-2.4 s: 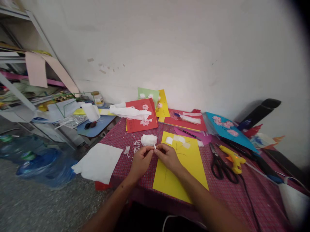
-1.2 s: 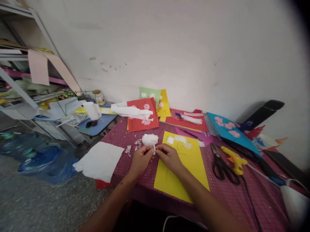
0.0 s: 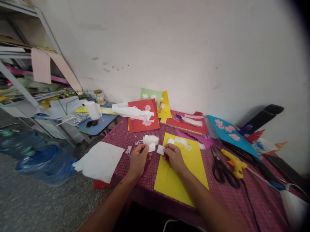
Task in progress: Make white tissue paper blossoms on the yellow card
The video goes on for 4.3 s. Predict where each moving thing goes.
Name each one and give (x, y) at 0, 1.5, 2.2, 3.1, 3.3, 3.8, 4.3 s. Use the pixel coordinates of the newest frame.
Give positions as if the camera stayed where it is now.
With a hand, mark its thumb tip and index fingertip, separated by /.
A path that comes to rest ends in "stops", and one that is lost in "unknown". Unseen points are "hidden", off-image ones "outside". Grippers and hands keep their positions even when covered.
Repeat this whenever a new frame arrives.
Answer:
small stack of white tissue squares: (152, 148) (154, 150) (155, 150) (151, 147) (147, 146) (146, 145) (154, 149)
single white tissue square: hidden hidden hidden (157, 148) (161, 145) (156, 138) hidden
right hand: (164, 151)/(164, 153) (157, 153)/(155, 151) (159, 150)/(156, 152) (160, 148)/(160, 153) (165, 144)/(164, 150) (159, 137)/(159, 140) (158, 153)/(154, 151)

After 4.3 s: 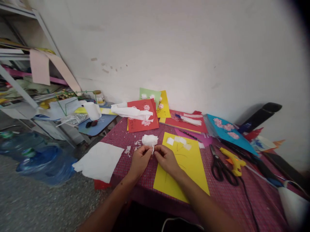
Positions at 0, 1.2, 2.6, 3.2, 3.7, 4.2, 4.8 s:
single white tissue square: hidden hidden hidden (157, 148) (152, 135) hidden hidden
left hand: (152, 150)/(154, 150) (153, 150)/(155, 151) (151, 149)/(153, 150) (146, 146)/(148, 147) (149, 148)/(150, 149) stops
right hand: (157, 153)/(153, 151) (157, 153)/(154, 151) (157, 149)/(156, 152) (162, 147)/(162, 150) (156, 133)/(156, 137) (154, 152)/(152, 151) (158, 148)/(157, 153)

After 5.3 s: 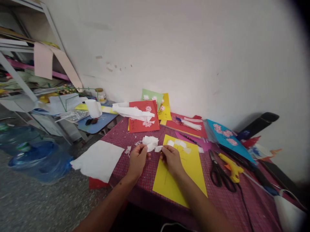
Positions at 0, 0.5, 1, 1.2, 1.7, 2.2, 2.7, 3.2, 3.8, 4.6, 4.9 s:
small stack of white tissue squares: (150, 148) (149, 148) (151, 149) (153, 150) (154, 150) (153, 151) (154, 151) (158, 152) stops
single white tissue square: (158, 149) (156, 138) hidden hidden hidden hidden hidden hidden hidden hidden hidden
single white tissue square: hidden hidden hidden hidden (157, 150) (155, 141) hidden hidden hidden hidden hidden
left hand: (147, 148)/(148, 148) (147, 148)/(148, 149) (150, 149)/(152, 150) (152, 150)/(153, 151) (152, 150)/(152, 148) (152, 151)/(153, 151) (153, 151)/(153, 151) (159, 153)/(159, 152) stops
right hand: (162, 147)/(161, 151) (159, 137)/(159, 141) (154, 154)/(153, 151) (156, 153)/(154, 154) (159, 149)/(160, 152) (159, 136)/(160, 140) (164, 144)/(162, 145) (161, 154)/(159, 153) stops

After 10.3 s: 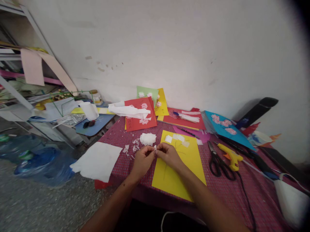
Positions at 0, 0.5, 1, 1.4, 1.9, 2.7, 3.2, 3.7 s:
small stack of white tissue squares: (155, 148) (152, 146) (147, 145) (151, 145) (155, 147) (151, 146) (154, 149) (156, 150)
black scissors: (217, 162) (217, 162) (217, 162) (217, 162) (217, 162) (217, 162) (217, 162) (216, 156)
single white tissue square: hidden (157, 145) (153, 134) hidden hidden hidden hidden hidden
single white tissue square: hidden hidden hidden hidden hidden (158, 146) (150, 136) hidden
left hand: (156, 151)/(157, 151) (150, 148)/(150, 148) (146, 146)/(147, 146) (150, 149)/(151, 147) (153, 152)/(157, 151) (150, 149)/(151, 147) (153, 151)/(154, 151) (154, 152)/(154, 151)
right hand: (156, 151)/(157, 152) (161, 145)/(161, 150) (156, 133)/(156, 138) (155, 147)/(155, 148) (159, 149)/(157, 153) (162, 145)/(161, 150) (153, 132)/(154, 138) (210, 163)/(209, 164)

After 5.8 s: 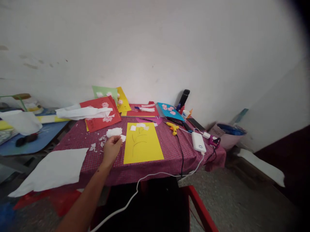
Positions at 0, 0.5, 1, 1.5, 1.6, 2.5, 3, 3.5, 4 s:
small stack of white tissue squares: (123, 138) (122, 138) (132, 135) (138, 122) (138, 124) stops
left hand: (122, 139)/(121, 138) (122, 139)/(121, 136) (130, 136)/(130, 132) (138, 123)/(137, 121) (138, 124)/(137, 122) (137, 124)/(138, 127) (139, 125)/(138, 128) (138, 126)/(139, 128) (137, 125)/(136, 126)

